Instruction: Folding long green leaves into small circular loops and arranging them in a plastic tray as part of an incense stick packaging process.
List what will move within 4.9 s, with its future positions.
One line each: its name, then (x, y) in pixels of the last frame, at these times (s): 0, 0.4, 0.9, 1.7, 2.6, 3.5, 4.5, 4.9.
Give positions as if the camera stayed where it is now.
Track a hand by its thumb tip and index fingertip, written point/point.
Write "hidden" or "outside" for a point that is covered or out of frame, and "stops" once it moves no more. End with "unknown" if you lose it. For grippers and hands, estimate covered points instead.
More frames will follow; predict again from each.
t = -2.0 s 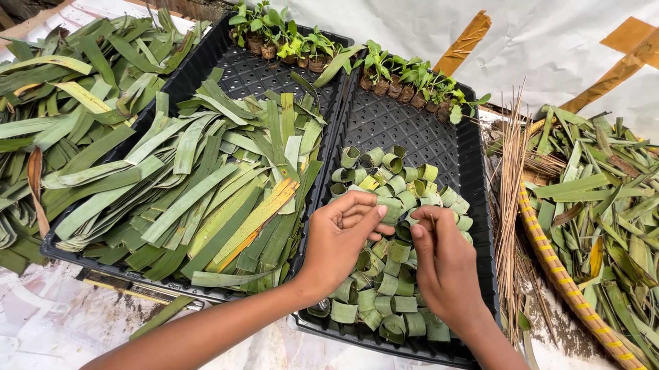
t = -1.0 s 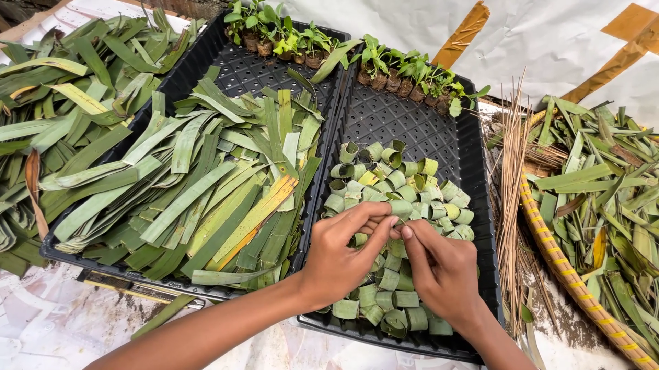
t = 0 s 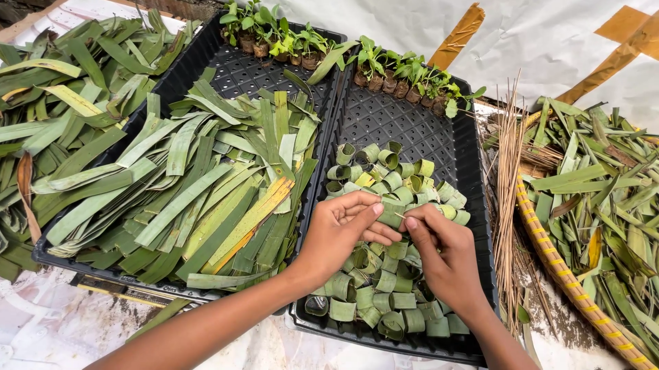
pale green leaf loop: (391, 213) (392, 217) (390, 221) (393, 213) hidden (385, 220) (371, 216) hidden
left hand: (383, 209)/(389, 211) (385, 209)/(392, 217) (386, 213)/(390, 223) (392, 220)/(396, 221) (392, 225)/(385, 226) (393, 219)/(393, 222) (366, 222)/(378, 209) (320, 227)/(328, 228)
right hand: (409, 222)/(403, 236) (407, 225)/(403, 243) (405, 225)/(403, 246) (402, 220)/(396, 237) (404, 238)/(405, 255) (390, 236)/(391, 257) (439, 239)/(446, 251) (391, 236)/(397, 251)

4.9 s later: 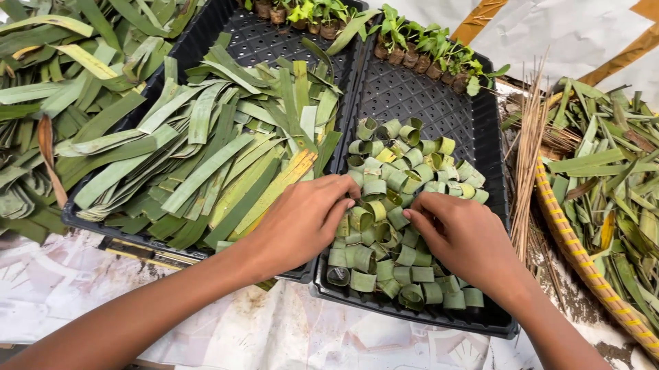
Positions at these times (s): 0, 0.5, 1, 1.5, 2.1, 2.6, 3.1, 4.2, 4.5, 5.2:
bright green leaf strip: (243, 205) (243, 205) (243, 205) (251, 191) (336, 181) (440, 232) (458, 238) (413, 212) (420, 209) (440, 200)
left hand: (349, 200)/(356, 201) (220, 188)/(232, 176) (236, 190)/(235, 181) (240, 200)/(243, 194) (327, 195)/(333, 192) (428, 224)/(434, 220) (442, 235)/(449, 230) (408, 203)/(406, 217) (409, 202)/(408, 215) (417, 202)/(420, 199)
right hand: (416, 210)/(420, 226) (291, 182)/(292, 168) (265, 160)/(267, 159) (267, 165)/(269, 169) (375, 152)/(377, 135) (452, 218)/(445, 224) (472, 234)/(461, 232) (401, 238)/(411, 206) (408, 237)/(439, 221) (439, 207)/(441, 219)

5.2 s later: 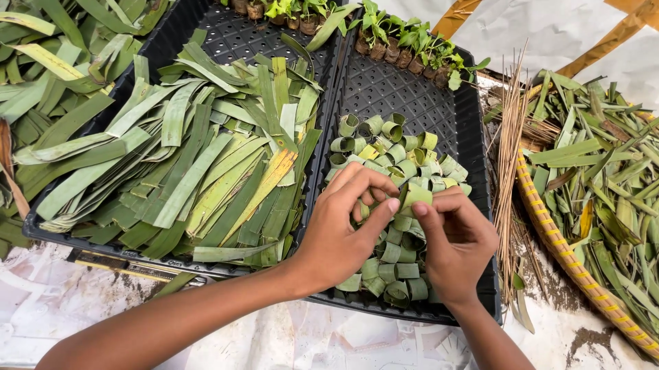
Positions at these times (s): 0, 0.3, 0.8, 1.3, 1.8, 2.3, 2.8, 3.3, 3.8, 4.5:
bright green leaf strip: (416, 198) (425, 195) (405, 175) (400, 177) (395, 169) (384, 162) (394, 170) (389, 168) (397, 169) (395, 171)
left hand: (393, 200)/(397, 197) (413, 206)/(418, 196) (400, 182)/(396, 185) (397, 182)/(393, 185) (389, 176)/(391, 173) (379, 167)/(376, 174) (391, 176)/(387, 182) (382, 173)/(381, 178) (392, 179)/(389, 178) (393, 177)/(389, 179)
right hand: (417, 204)/(420, 216) (423, 198)/(422, 208) (410, 208)/(419, 206) (411, 206)/(420, 214) (446, 210)/(447, 217) (462, 195)/(476, 209) (413, 200)/(418, 208) (405, 197)/(411, 208) (403, 192)/(402, 201) (408, 191)/(405, 202)

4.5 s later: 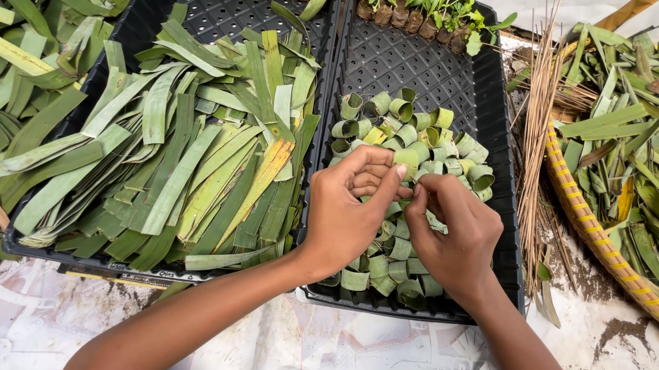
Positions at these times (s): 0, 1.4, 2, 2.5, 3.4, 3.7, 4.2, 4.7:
bright green leaf strip: (406, 163) (427, 157) (428, 172) (425, 169) (414, 186) (411, 184) (419, 173) (413, 177)
left hand: (404, 172)/(398, 174) (407, 172)/(412, 167) (405, 175)/(410, 175) (401, 169)/(408, 170) (401, 180)/(404, 181) (401, 180)/(403, 184) (403, 182)/(411, 167) (398, 189)/(402, 187)

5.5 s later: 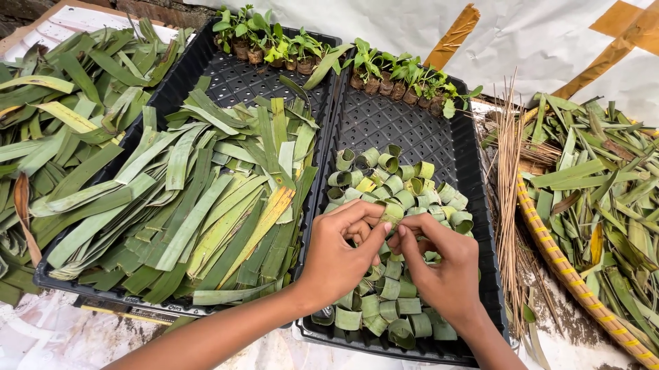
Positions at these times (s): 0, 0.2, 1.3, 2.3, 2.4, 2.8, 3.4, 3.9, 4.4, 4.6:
bright green leaf strip: (391, 214) (391, 218) (377, 202) (396, 255) stops
thin tan stick: hidden hidden hidden hidden hidden hidden (586, 184) (476, 225) (469, 226) (466, 239)
left hand: (390, 226)/(389, 225) (392, 240)/(394, 235) (375, 211)/(377, 196) (375, 233)/(393, 214) (388, 245)/(412, 234) (419, 256)/(441, 254) (405, 247)/(417, 233) (417, 182)/(425, 192) (402, 207)/(408, 207) (433, 210)/(441, 208)
right hand: (400, 230)/(392, 236) (401, 232)/(402, 246) (476, 222)/(478, 239) (453, 232)/(456, 221) (503, 226)/(516, 231) (498, 239)/(509, 240) (582, 256)/(570, 258) (560, 292)/(543, 285) (544, 259)/(529, 257) (507, 271)/(496, 261)

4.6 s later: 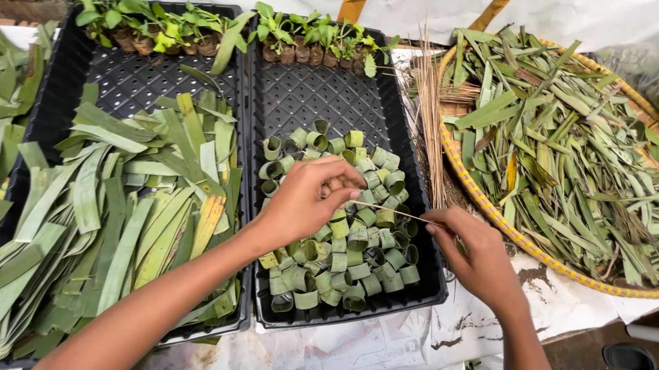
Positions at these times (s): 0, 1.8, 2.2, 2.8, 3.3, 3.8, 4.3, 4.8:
thin tan stick: (391, 211) hidden (397, 153) (356, 202) (400, 248) hidden hidden hidden
left hand: (357, 193)/(363, 189) (381, 129)/(388, 111) (332, 131)/(348, 136) (332, 194)/(339, 197) (319, 226)/(319, 231) (210, 223)/(215, 212) (123, 227)/(114, 206) (101, 221)/(75, 196)

